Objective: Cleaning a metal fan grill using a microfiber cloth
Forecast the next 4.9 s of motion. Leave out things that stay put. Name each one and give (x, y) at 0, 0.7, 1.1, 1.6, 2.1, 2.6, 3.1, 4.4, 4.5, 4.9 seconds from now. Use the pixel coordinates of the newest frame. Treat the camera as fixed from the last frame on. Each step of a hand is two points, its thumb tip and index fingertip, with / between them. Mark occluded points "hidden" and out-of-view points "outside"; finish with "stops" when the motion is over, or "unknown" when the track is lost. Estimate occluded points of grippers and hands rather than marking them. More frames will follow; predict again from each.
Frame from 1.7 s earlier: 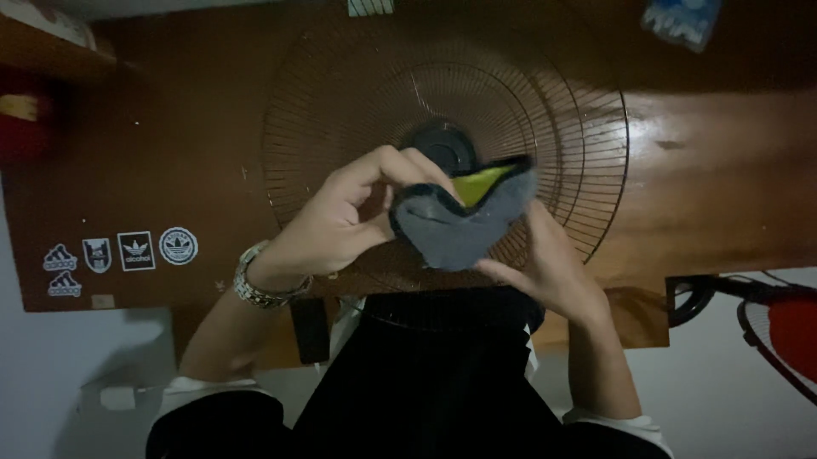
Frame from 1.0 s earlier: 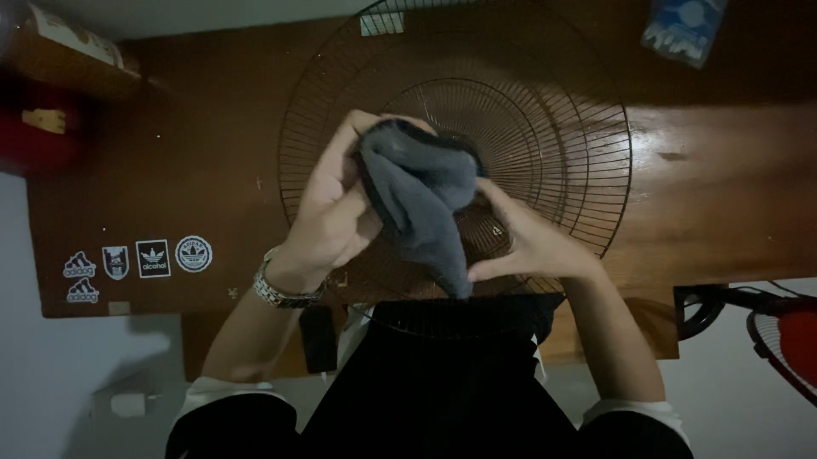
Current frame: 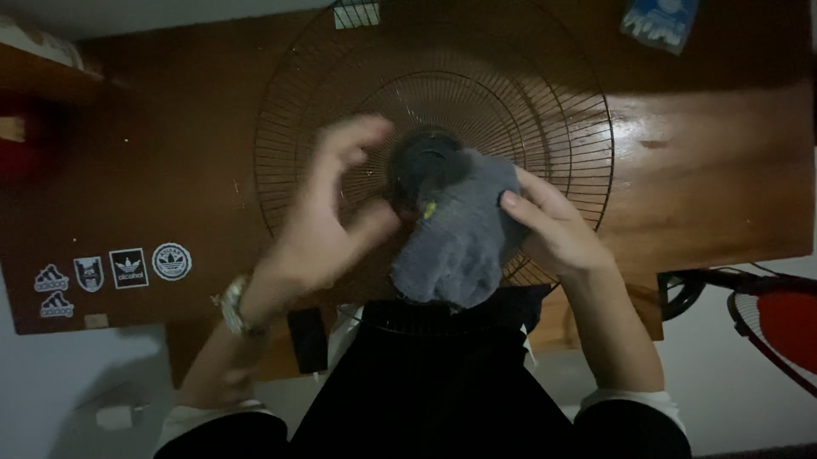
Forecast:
gray and yellow microfiber cloth: (460, 229) (465, 225) (501, 222) (411, 242) (404, 270) (383, 291) (435, 255) (561, 256) (566, 249) (456, 267)
left hand: (390, 210)/(382, 135) (430, 201)/(442, 177) (255, 204)/(255, 197) (287, 219)/(270, 204) (276, 223)/(261, 202) stops
right hand: (505, 197)/(478, 177) (494, 259)/(494, 143) (515, 239)/(518, 200) (410, 281)/(402, 243) (407, 292)/(374, 266) (386, 325)/(397, 328) (456, 278)/(460, 280) (580, 300)/(525, 278) (590, 293)/(541, 260) (446, 303)/(432, 280)

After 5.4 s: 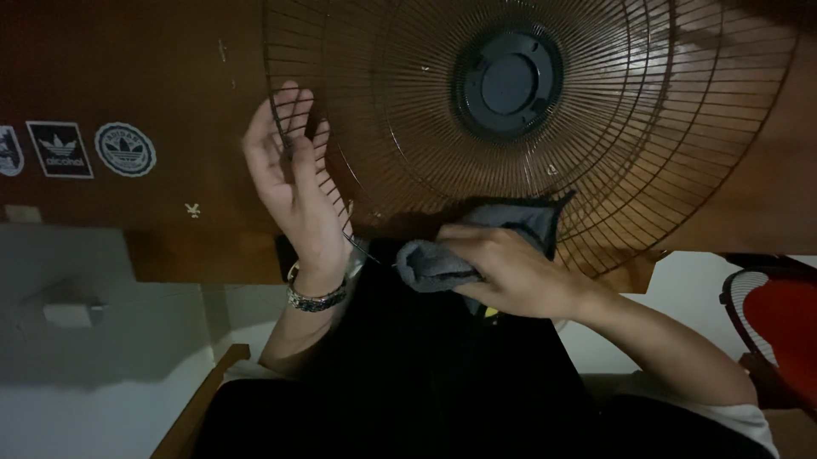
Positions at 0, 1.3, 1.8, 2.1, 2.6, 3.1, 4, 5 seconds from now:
gray and yellow microfiber cloth: (485, 249) (571, 151) (472, 193) (458, 184) (457, 225) (456, 238) (459, 264) (505, 251)
left hand: (297, 139)/(275, 101) (281, 137)/(286, 121) (286, 139)/(270, 99) (282, 147)/(279, 104) (281, 143)/(279, 124) (279, 149)/(280, 130) (277, 154)/(279, 135) (308, 148)/(277, 127)
right hand: (435, 283)/(448, 281) (544, 168)/(571, 124) (398, 220)/(422, 158) (384, 197)/(411, 141) (387, 235)/(384, 218) (416, 234)/(400, 220) (419, 269)/(408, 259) (452, 265)/(443, 250)

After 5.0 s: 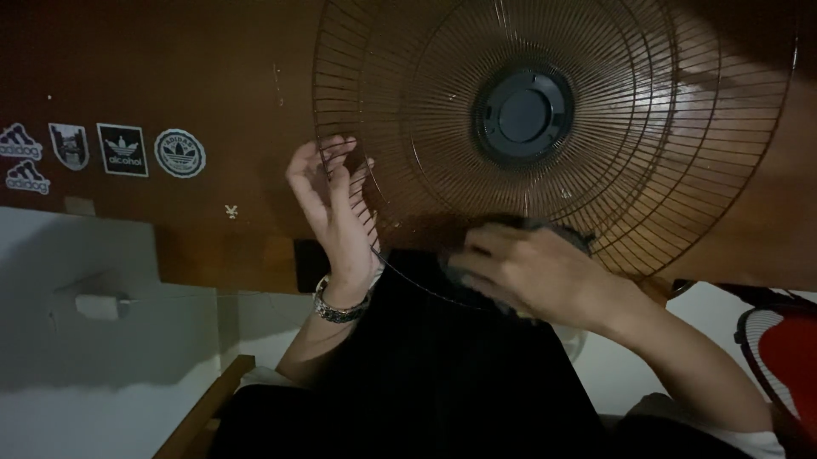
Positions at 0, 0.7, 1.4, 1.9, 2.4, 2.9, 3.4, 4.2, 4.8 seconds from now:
gray and yellow microfiber cloth: (517, 265) (483, 243) (463, 250) (483, 222) (451, 239) (425, 232) (462, 247) (509, 259) (580, 153)
left hand: (345, 159)/(319, 140) (320, 167)/(308, 134) (328, 152)/(312, 124) (333, 161)/(319, 124) (327, 167)/(326, 132) (330, 171)/(325, 138) (348, 176)/(339, 164) (347, 185)/(337, 180) (332, 108)/(300, 59)
right hand: (467, 275)/(458, 262) (427, 255)/(420, 237) (398, 267)/(400, 257) (408, 231)/(406, 218) (398, 236)/(393, 210) (392, 227)/(394, 206) (424, 242)/(417, 216) (452, 275)/(445, 248) (561, 134)/(565, 104)

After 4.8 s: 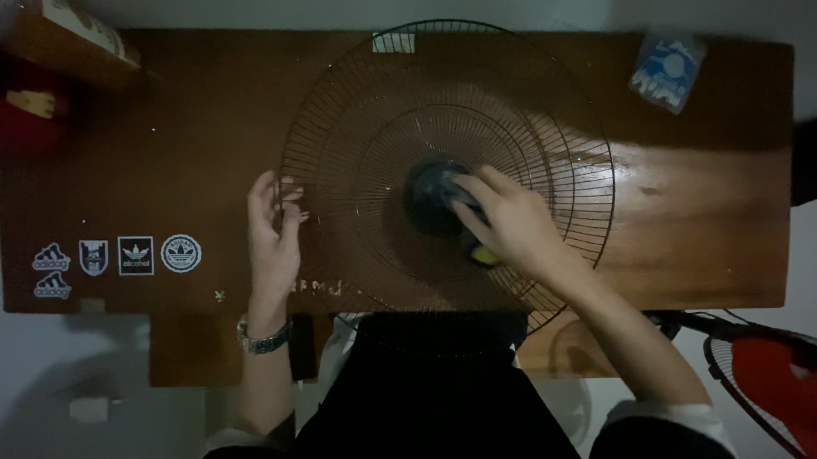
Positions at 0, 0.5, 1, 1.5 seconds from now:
gray and yellow microfiber cloth: (475, 214) (454, 201) (462, 197) (468, 196)
round black wire fan grill: (443, 196) (438, 189) (433, 185) (431, 182)
right hand: (458, 203)/(456, 183) (426, 198)/(420, 180) (447, 204)/(436, 190) (451, 207)/(435, 185)

